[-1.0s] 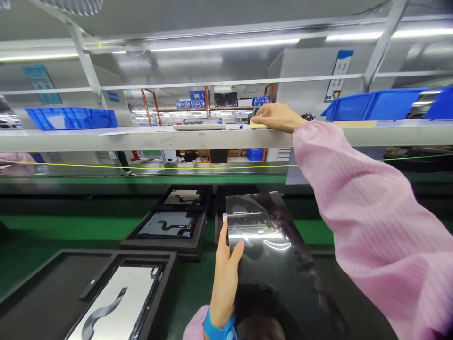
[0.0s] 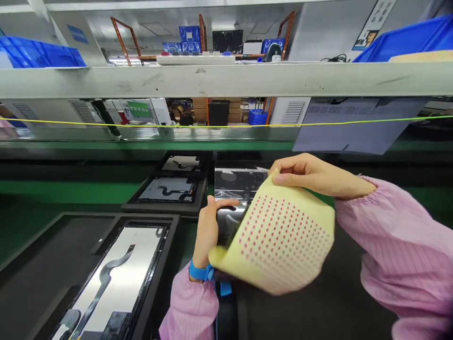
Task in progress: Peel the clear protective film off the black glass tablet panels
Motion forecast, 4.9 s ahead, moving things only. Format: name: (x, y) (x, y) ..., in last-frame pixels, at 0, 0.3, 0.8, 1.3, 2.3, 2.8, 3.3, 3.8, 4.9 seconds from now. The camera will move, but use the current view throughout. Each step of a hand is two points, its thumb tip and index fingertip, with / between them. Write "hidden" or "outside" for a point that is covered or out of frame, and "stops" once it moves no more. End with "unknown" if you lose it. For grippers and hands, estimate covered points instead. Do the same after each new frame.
black glass tablet panel: (248, 214) (243, 206) (268, 223) (274, 227) (271, 225) (259, 234) (255, 235) (246, 223) (255, 203)
yellow sheet of red stickers: (276, 236) (272, 252) (275, 241) (278, 242) (282, 243) (264, 245) (262, 251) (246, 240) (198, 196)
right hand: (270, 183)/(272, 190) (250, 189)/(253, 198) (262, 195)/(258, 196) (260, 209)/(255, 213) (257, 213)/(257, 219) (312, 152)/(311, 168) (306, 175)/(308, 181) (279, 183)/(276, 186) (263, 180)/(264, 184)

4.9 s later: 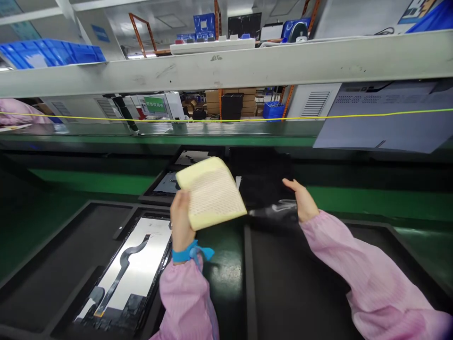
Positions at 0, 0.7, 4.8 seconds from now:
black glass tablet panel: (269, 203) (306, 212) (198, 154)
yellow sheet of red stickers: (211, 194) (171, 189) (364, 31)
black foam tray: (333, 283) (333, 283) (186, 172)
left hand: (193, 190)/(193, 195) (153, 197)/(155, 194) (209, 196)/(206, 197)
right hand: (280, 179)/(280, 184) (313, 224)/(320, 220) unknown

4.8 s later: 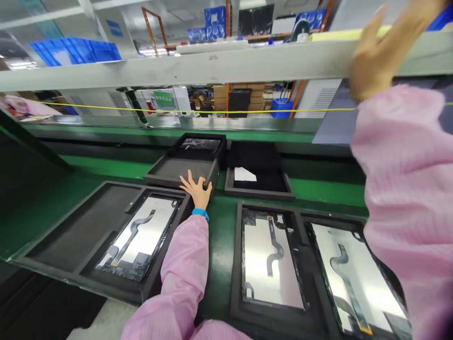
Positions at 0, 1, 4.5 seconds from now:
black foam tray: hidden (435, 193) (425, 202)
left hand: (208, 183)/(205, 183) (236, 234)/(236, 223) (236, 291)/(234, 277)

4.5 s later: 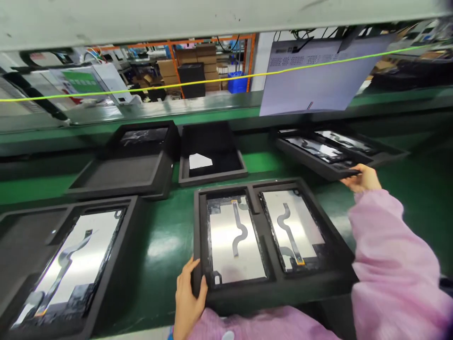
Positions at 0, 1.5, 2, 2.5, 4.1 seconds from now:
black foam tray: (336, 151) (259, 231) (262, 236) (262, 236) hidden
black foam tray: hidden hidden (307, 137) (281, 236) (275, 238)
black glass tablet panel: hidden (284, 139) (271, 176) (252, 230) (279, 224)
left hand: (199, 275)/(198, 263) (197, 230)/(193, 208) (195, 226)/(192, 209) (207, 237)/(204, 212) (211, 261)/(205, 215)

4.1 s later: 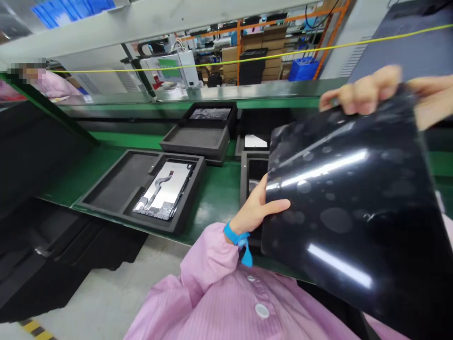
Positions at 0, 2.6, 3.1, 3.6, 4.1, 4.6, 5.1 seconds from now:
black glass tablet panel: (354, 203) (268, 206) (268, 209) (297, 214) (286, 216) (98, 139) (126, 173)
left hand: (291, 199)/(281, 170) (223, 192)/(211, 172) (234, 188)/(230, 172) (235, 175)/(234, 158) (231, 180)/(230, 164) (80, 140)/(72, 133) (134, 162)/(132, 159)
right hand: (406, 83)/(340, 86) (287, 174)/(310, 187) (286, 148)/(304, 163) (288, 147)/(302, 161) (271, 161)/(287, 171) (285, 171)/(288, 163) unknown

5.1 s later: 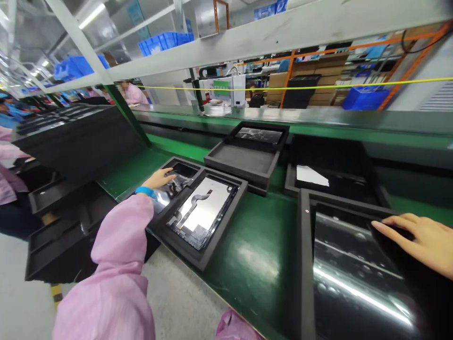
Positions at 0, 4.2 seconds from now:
black glass tablet panel: (170, 184) (193, 208)
black glass tablet panel: (368, 279) (327, 287)
left hand: (178, 173)/(177, 169) (305, 254)/(302, 226)

